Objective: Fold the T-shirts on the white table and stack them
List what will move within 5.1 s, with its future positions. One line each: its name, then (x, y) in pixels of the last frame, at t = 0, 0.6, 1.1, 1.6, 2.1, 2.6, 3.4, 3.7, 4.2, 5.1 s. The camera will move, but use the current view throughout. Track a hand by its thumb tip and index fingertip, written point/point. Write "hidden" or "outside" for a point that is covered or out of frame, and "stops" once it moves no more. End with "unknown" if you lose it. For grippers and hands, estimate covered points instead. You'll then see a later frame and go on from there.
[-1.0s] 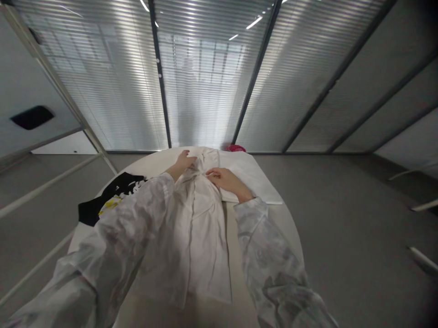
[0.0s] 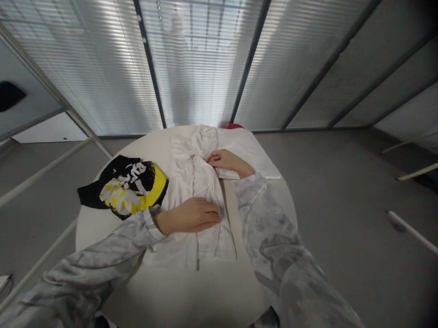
white T-shirt: (196, 185) (195, 185) (195, 185) (192, 185) (191, 186) (191, 186) (193, 192) stops
left hand: (216, 224)/(220, 224) (226, 238)/(222, 238) (229, 240)/(226, 242) (212, 246)/(202, 245) (191, 268)/(200, 267) (203, 279)/(208, 258) (192, 300)/(210, 276) (192, 233)/(199, 207) (192, 234)/(189, 224) (179, 238)/(176, 236)
right hand: (209, 165)/(207, 165) (208, 166)/(207, 163) (207, 164)/(207, 162) (200, 161)/(198, 160) (201, 167)/(196, 165) (208, 156)/(212, 148) (207, 158)/(205, 147) (205, 169)/(208, 151) (213, 229)/(210, 213) (190, 240)/(196, 237)

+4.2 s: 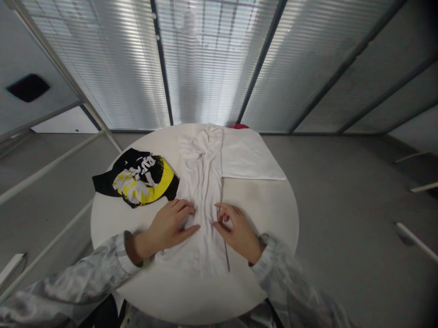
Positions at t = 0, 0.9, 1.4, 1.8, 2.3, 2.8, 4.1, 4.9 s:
left hand: (198, 226)/(195, 216) (186, 228)/(183, 226) (165, 216)/(165, 217) (168, 213)/(171, 208) (180, 215)/(177, 218) (175, 206)/(171, 204) (196, 188)/(195, 174) (188, 180)/(186, 176)
right hand: (218, 223)/(216, 207) (195, 231)/(201, 228) (180, 216)/(185, 219) (164, 251)/(173, 228) (176, 234)/(179, 239) (190, 172)/(192, 163) (211, 182)/(206, 172) (216, 178)/(215, 163)

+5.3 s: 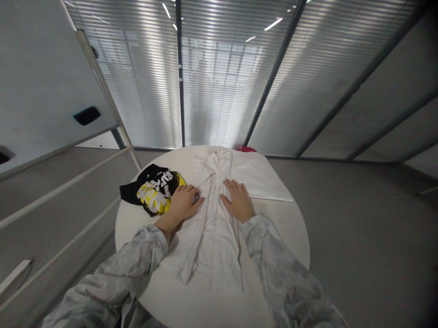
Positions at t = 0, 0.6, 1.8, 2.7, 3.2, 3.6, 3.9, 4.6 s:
white T-shirt: (212, 210) (208, 213) (207, 212) (205, 214) (205, 211) (202, 205) stops
left hand: (203, 198)/(199, 197) (204, 203)/(193, 209) (209, 166)/(205, 166) (195, 163)/(191, 159) (191, 164)/(188, 165) (189, 157)/(186, 154) (199, 194)/(199, 187) (194, 241)/(200, 237)
right hand: (223, 196)/(223, 183) (210, 202)/(206, 191) (209, 202)/(205, 197) (210, 201)/(207, 196) (216, 174)/(214, 164) (207, 187)/(206, 174) (210, 223)/(207, 203) (205, 220)/(208, 219)

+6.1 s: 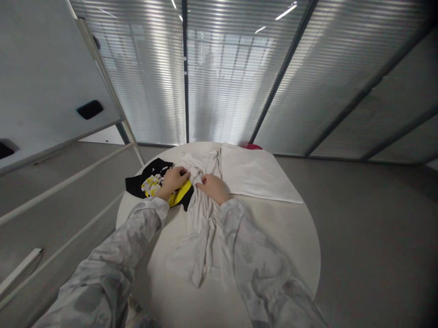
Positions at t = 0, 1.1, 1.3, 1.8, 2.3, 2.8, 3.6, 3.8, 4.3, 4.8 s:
white T-shirt: (204, 204) (207, 203) (205, 205) (202, 199) (204, 197) (207, 196) (210, 196) (207, 196) (211, 196) (213, 195)
left hand: (189, 173)/(186, 173) (188, 170)/(186, 171) (192, 175)/(192, 172) (186, 172)/(186, 169) (195, 183)/(194, 181) (192, 182)/(191, 183) (192, 179)/(188, 183) stops
right hand: (198, 183)/(202, 183) (206, 187)/(204, 184) (199, 202)/(195, 191) (193, 193)/(192, 179) (211, 195)/(212, 192) (225, 185)/(226, 187) (220, 171)/(222, 166) (205, 165)/(207, 159) (233, 150)/(234, 155) (234, 162)/(233, 159)

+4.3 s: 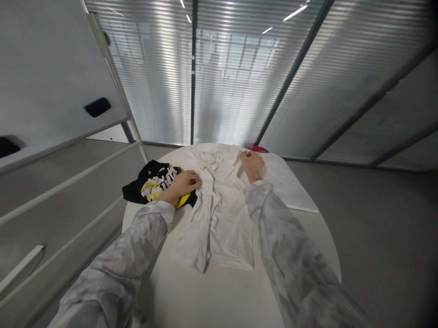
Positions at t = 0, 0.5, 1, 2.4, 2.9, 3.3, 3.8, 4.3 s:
white T-shirt: (220, 201) (223, 201) (223, 200) (228, 201) (232, 202) stops
left hand: (201, 183)/(197, 187) (202, 183)/(197, 186) (202, 182)/(197, 186) (202, 183)/(199, 186) (208, 212)/(218, 214) (201, 211)/(207, 210) (201, 217)/(201, 213) (213, 200)/(205, 202)
right hand: (245, 153)/(244, 159) (245, 167)/(245, 163) (258, 164)/(262, 160) (276, 232)/(273, 233) (275, 242)/(271, 240) (294, 249)/(294, 255) (270, 245)/(267, 242) (277, 236)/(280, 241)

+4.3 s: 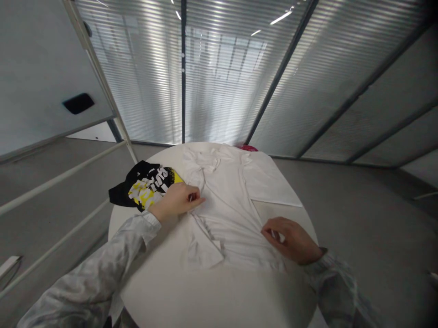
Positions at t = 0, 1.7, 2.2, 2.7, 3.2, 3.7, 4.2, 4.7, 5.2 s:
right hand: (264, 231)/(266, 236) (246, 157)/(249, 156) (273, 138)/(273, 137) (255, 156)/(265, 150) (226, 173)/(228, 162) (228, 210)/(222, 199) (239, 247)/(236, 248) (244, 256)/(240, 256) (245, 258)/(242, 262)

